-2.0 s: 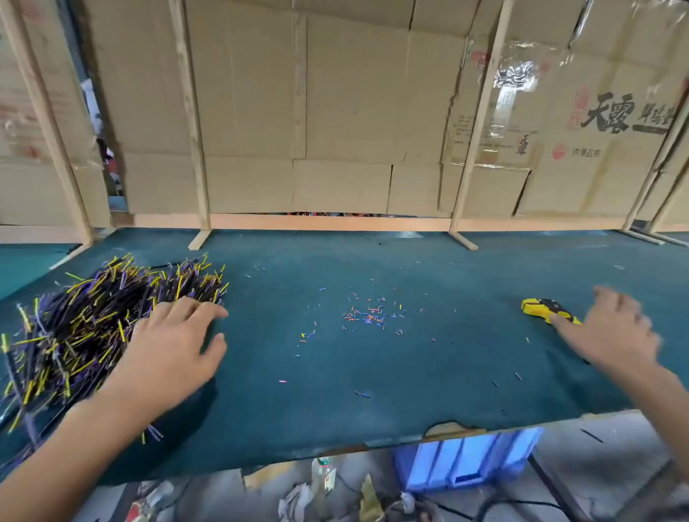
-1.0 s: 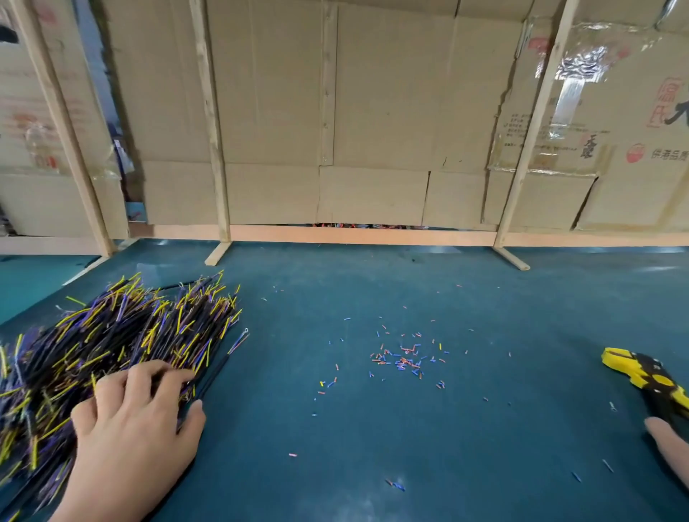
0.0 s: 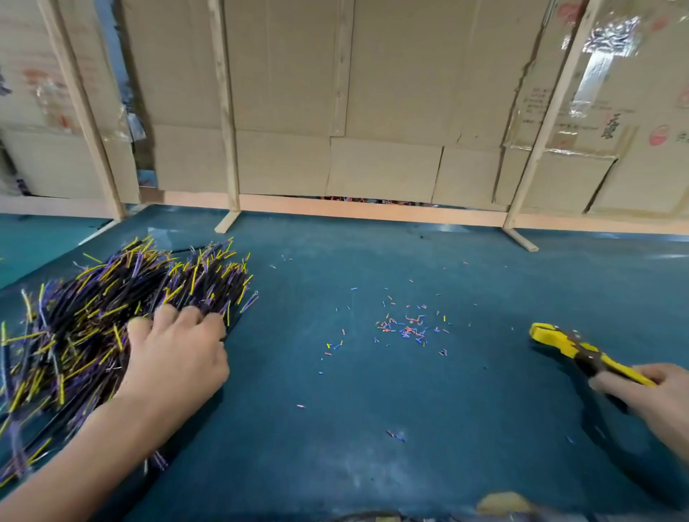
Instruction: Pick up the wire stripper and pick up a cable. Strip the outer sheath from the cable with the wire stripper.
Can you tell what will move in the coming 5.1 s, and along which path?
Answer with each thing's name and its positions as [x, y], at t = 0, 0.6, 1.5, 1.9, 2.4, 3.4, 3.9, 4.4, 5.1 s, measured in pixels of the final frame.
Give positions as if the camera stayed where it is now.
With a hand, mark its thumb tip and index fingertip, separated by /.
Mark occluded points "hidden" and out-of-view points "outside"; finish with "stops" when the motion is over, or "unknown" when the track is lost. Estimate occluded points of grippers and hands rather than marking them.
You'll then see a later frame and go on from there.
yellow and black wire stripper: [517, 319] [383, 281] [448, 309] [439, 311] [375, 273] [356, 294] [379, 285] [371, 292] [372, 292]
black cable with ring terminal: [229, 326] [253, 314] [295, 294] [289, 305] [288, 294] [286, 288] [307, 267] [307, 274] hidden

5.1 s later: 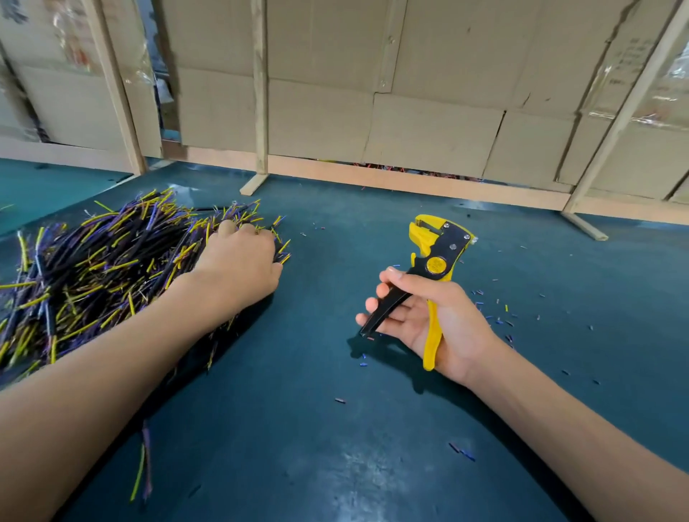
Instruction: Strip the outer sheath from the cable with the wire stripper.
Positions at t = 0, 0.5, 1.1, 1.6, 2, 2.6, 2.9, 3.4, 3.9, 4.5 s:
yellow and black wire stripper: [436, 265] [435, 263] [461, 259] [459, 261] [484, 258] [428, 266] [433, 265] [440, 261] [413, 282] [414, 288]
black three-core cable: hidden [295, 228] [353, 262] [354, 267] [370, 282] [353, 229] [357, 224] [331, 205] [299, 178] [307, 178]
left hand: [274, 263]/[256, 252] [284, 232]/[278, 235] [303, 274]/[356, 256] [319, 279]/[361, 258] [350, 300]/[367, 291] [364, 273]/[370, 240] [358, 268]/[373, 233] [352, 265]/[363, 257] [335, 236]/[348, 224] [340, 240]/[350, 230]
right hand: [380, 277]/[376, 284] [386, 269]/[377, 281] [401, 270]/[394, 266] [395, 277]/[396, 269] [424, 255]/[425, 254] [366, 301]/[370, 293] [369, 302]/[373, 291] [388, 274]/[385, 288] [372, 320]/[370, 326] [368, 321]/[375, 331]

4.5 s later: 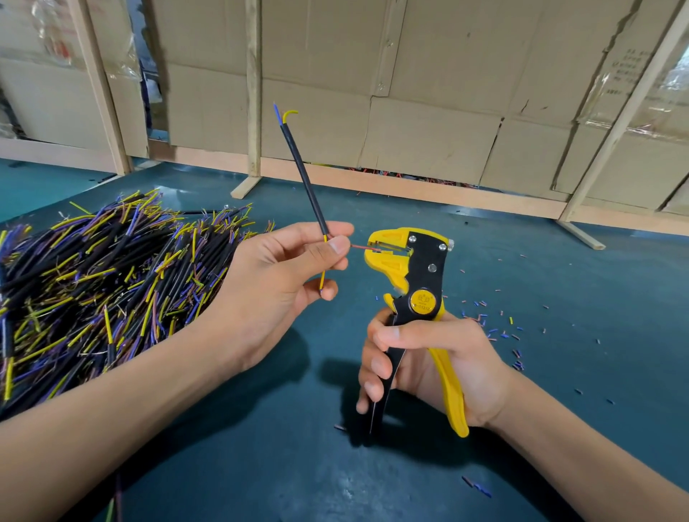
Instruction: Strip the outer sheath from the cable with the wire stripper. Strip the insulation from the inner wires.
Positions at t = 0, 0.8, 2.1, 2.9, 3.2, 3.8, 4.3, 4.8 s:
yellow and black wire stripper: [423, 302] [423, 301] [434, 298] [421, 305] [421, 304] [419, 299] [446, 286] [466, 277]
black three-core cable: [306, 181] [299, 174] [161, 151] [275, 198] [268, 199] [252, 224] [287, 288] [303, 279]
left hand: [341, 249]/[352, 238] [340, 247]/[352, 234] [245, 171]/[250, 169] [338, 244]/[348, 222] [334, 239]/[343, 214] [335, 245]/[338, 205] [372, 289]/[376, 271] [348, 322]/[392, 281]
right hand: [372, 339]/[380, 350] [370, 337]/[386, 356] [381, 334]/[402, 348] [367, 334]/[372, 348] [367, 335]/[372, 345] [364, 320]/[355, 337] [384, 294]/[378, 299] [398, 292]/[397, 289]

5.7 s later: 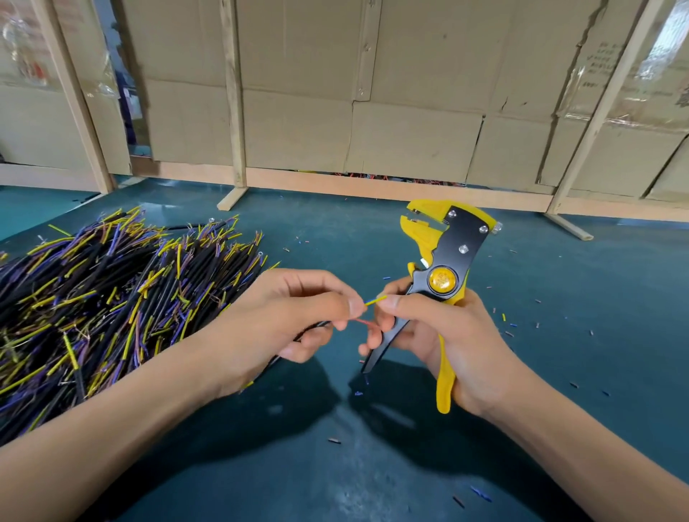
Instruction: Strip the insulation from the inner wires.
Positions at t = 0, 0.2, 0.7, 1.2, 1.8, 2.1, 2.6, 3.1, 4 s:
yellow and black wire stripper: [441, 280] [439, 281] [434, 284] [432, 283] [428, 288] [432, 285] [422, 301] [421, 307] [415, 310]
black three-core cable: [312, 326] [308, 310] [302, 304] [300, 310] [308, 310] [335, 319] [307, 276] [304, 268] [308, 282]
left hand: [360, 322]/[357, 321] [364, 312]/[353, 319] [349, 315]/[349, 313] [348, 317]/[356, 313] [352, 326]/[332, 331] [355, 331]/[357, 329] [327, 256]/[333, 272] [317, 242]/[331, 255] [331, 250]/[342, 268]
right hand: [382, 306]/[379, 308] [381, 309]/[379, 310] [373, 311]/[377, 316] [373, 309]/[376, 314] [367, 317]/[374, 325] [373, 312]/[379, 325] [371, 339]/[381, 352] [371, 348]/[379, 363] [358, 344]/[377, 367]

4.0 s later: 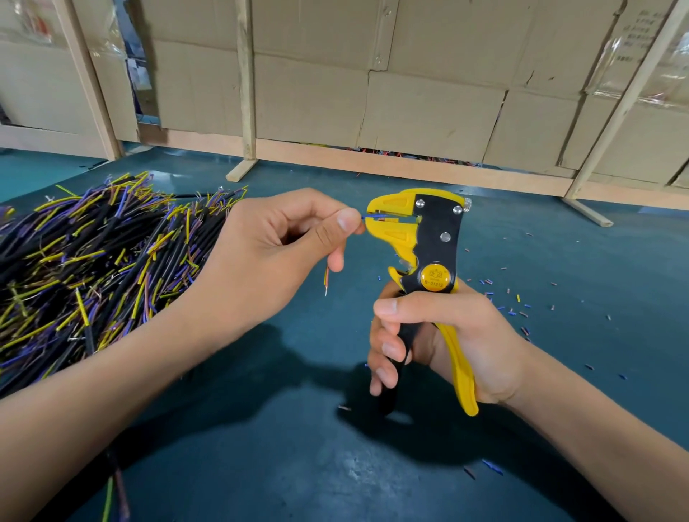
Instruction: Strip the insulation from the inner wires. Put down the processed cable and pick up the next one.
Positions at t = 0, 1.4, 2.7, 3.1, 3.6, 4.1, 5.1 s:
yellow and black wire stripper: [435, 278] [454, 270] [508, 258] [523, 259] [503, 285] [518, 255] [445, 289]
black three-core cable: hidden hidden [423, 309] [455, 295] [469, 295] [471, 292] [474, 297]
left hand: [349, 212]/[359, 233] [351, 230]/[377, 230] [394, 272]/[393, 266] [396, 261]/[401, 258] [416, 265]/[396, 265] [408, 262]/[410, 260] [360, 219]/[351, 221]
right hand: [374, 311]/[392, 336] [398, 309]/[423, 327] [515, 281]/[510, 257] [532, 282]/[527, 262] [525, 295]/[526, 285] [517, 275]/[521, 267] [444, 301]/[457, 298]

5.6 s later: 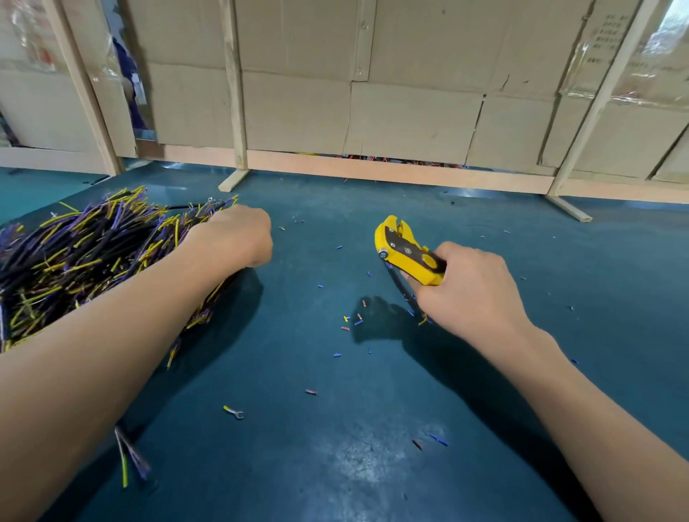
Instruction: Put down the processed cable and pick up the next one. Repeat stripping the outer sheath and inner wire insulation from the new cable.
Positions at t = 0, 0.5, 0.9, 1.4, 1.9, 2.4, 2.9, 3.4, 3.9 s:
yellow and black wire stripper: [428, 264] [434, 260] [448, 239] [443, 233] [509, 216] [421, 257] [432, 240] [432, 245] [406, 262]
black three-core cable with bare tips: hidden [255, 259] [313, 241] [365, 300] [426, 262] [349, 186] [372, 242] [392, 281] [374, 302]
left hand: [244, 246]/[246, 246] [255, 263]/[251, 256] [330, 223]/[349, 196] [371, 285]/[384, 242] [387, 333]/[402, 332] [361, 271]/[372, 259] [355, 324]/[359, 328] [359, 244]/[356, 234] [350, 242]/[348, 229]
right hand: [411, 272]/[436, 278] [416, 266]/[439, 277] [417, 236]/[441, 261] [398, 238]/[395, 241] [456, 212]/[456, 217] [374, 277]/[371, 278] [387, 240]/[383, 252] [377, 262]/[390, 259] [349, 291]/[366, 279]

